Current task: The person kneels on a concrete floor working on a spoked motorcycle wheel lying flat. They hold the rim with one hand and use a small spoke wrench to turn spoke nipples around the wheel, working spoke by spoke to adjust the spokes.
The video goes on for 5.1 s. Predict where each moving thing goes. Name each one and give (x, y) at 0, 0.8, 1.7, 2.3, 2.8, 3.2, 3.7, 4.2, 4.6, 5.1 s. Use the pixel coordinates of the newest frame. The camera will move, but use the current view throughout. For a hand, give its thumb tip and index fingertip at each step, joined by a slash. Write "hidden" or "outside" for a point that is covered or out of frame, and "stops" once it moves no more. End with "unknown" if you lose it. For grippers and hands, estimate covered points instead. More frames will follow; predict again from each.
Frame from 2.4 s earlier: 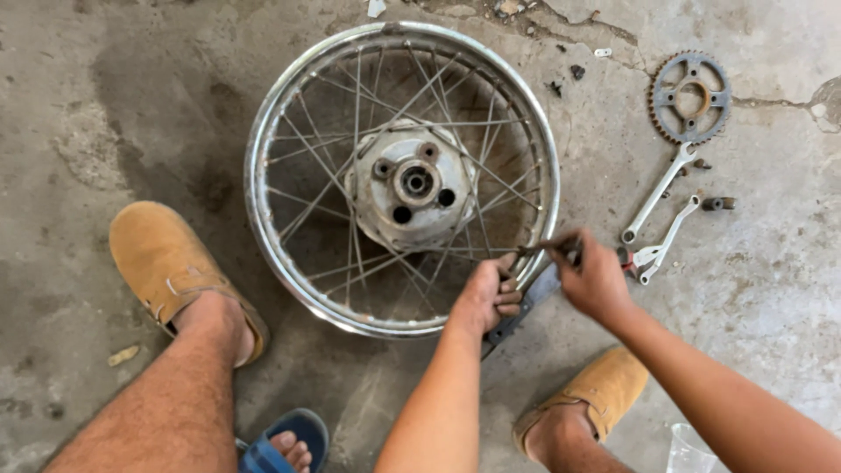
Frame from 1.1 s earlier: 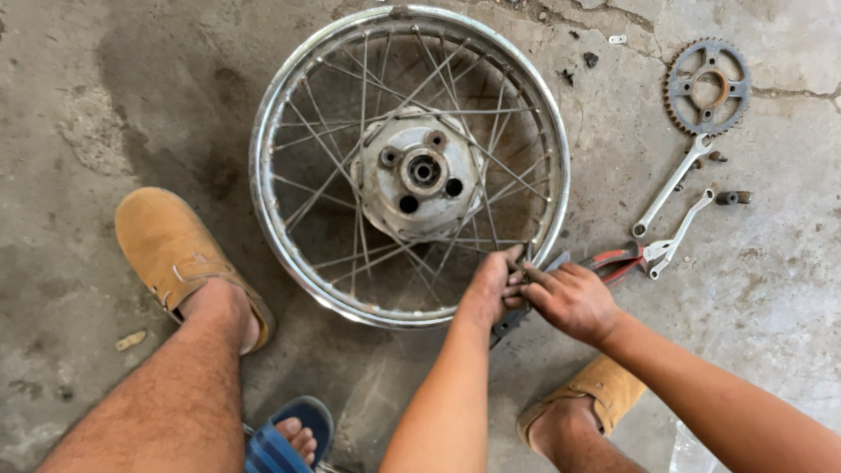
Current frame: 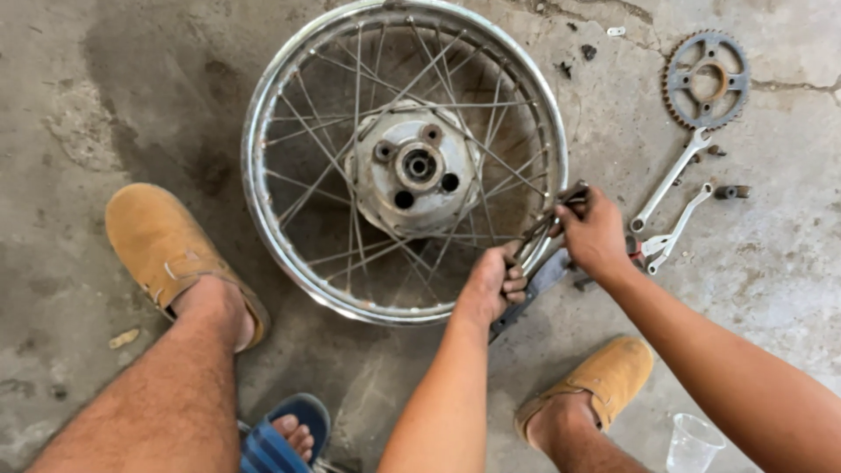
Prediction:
small dark spoke wrench: (552, 215) (531, 267) (533, 264) (539, 263) (550, 240) (541, 262) (551, 213) (536, 262) (543, 256) (543, 259)
right hand: (562, 209)/(566, 201) (523, 277)/(532, 279) (530, 272)/(537, 275) (532, 274)/(539, 264) (541, 255)/(553, 243) (540, 270)/(537, 263) (552, 210)/(553, 212) (526, 272)/(538, 272) (540, 269)/(543, 262) (542, 266)/(541, 264)

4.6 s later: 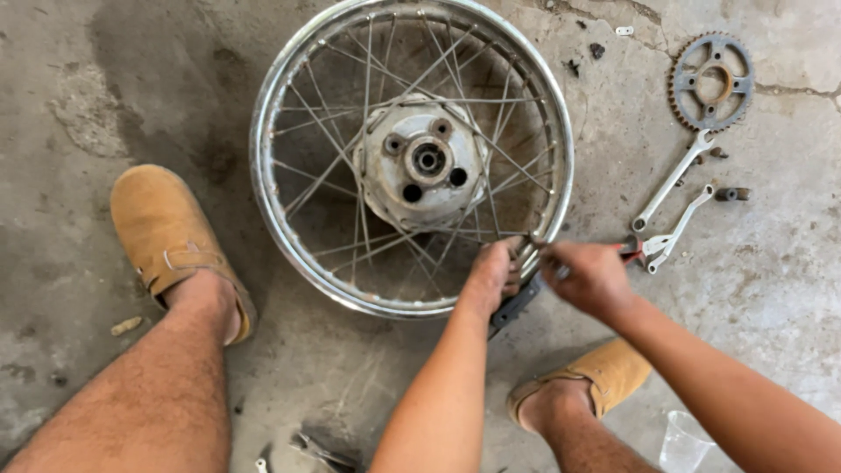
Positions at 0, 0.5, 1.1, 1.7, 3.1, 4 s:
small dark spoke wrench: (548, 254) (548, 256) (536, 265) (558, 204) (554, 229) (585, 181)
right hand: (545, 266)/(548, 259) (547, 263)/(547, 262) (534, 277)/(539, 279) (558, 205)/(562, 203) (549, 237)/(567, 233) (586, 180)/(595, 173)

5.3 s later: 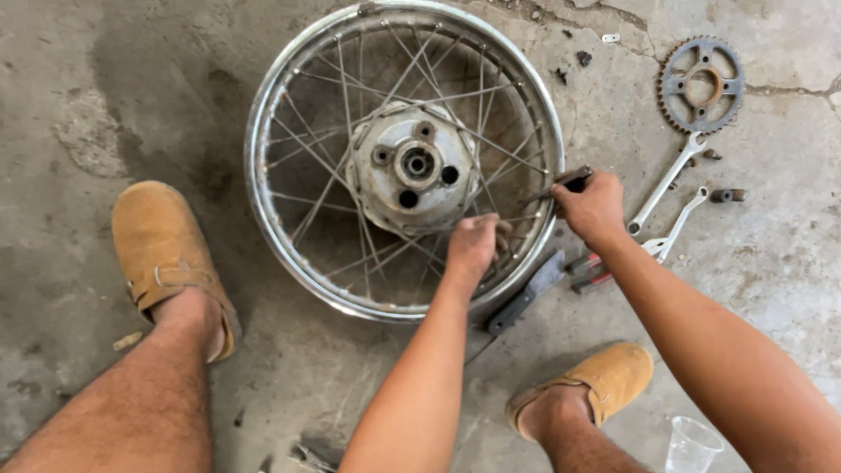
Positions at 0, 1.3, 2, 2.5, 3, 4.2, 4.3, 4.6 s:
spoked motorcycle wheel: (407, 162) (434, 162) (426, 158) (425, 155) (424, 159) (427, 169) (427, 165) (433, 164)
small dark spoke wrench: (559, 187) (492, 229) (533, 231) (561, 244) (578, 235) (546, 280) stops
left hand: (499, 220)/(503, 225) (393, 177)/(375, 157) (500, 275)/(499, 248) (527, 252)/(519, 220) (522, 254)/(520, 232) (496, 281)/(508, 277) (500, 280)/(513, 278) (506, 272)/(516, 275)
right hand: (553, 188)/(559, 191) (481, 201)/(475, 224) (530, 215)/(537, 236) (564, 239)/(564, 241) (581, 232)/(585, 231) (538, 280)/(549, 276) stops

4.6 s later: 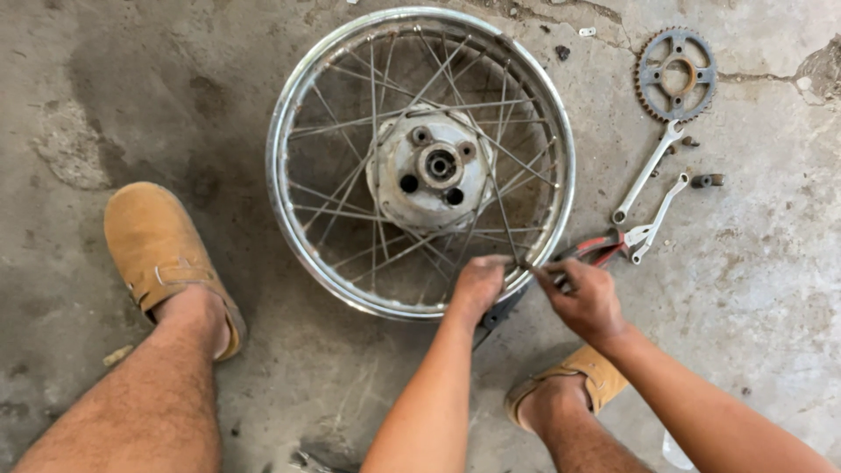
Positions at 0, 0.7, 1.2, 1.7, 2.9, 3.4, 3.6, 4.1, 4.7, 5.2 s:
small dark spoke wrench: (544, 272) (526, 296) (523, 292) (547, 250) (548, 249) (527, 286) (520, 295) (515, 296) (549, 259) (512, 298)
right hand: (538, 275)/(546, 270) (525, 316)/(531, 307) (523, 310)/(526, 297) (567, 234)/(569, 241) (563, 236)/(567, 242) (518, 292)/(528, 286) (519, 305)/(530, 302) (517, 308)/(521, 297) (555, 253)/(560, 255) (509, 315)/(515, 314)

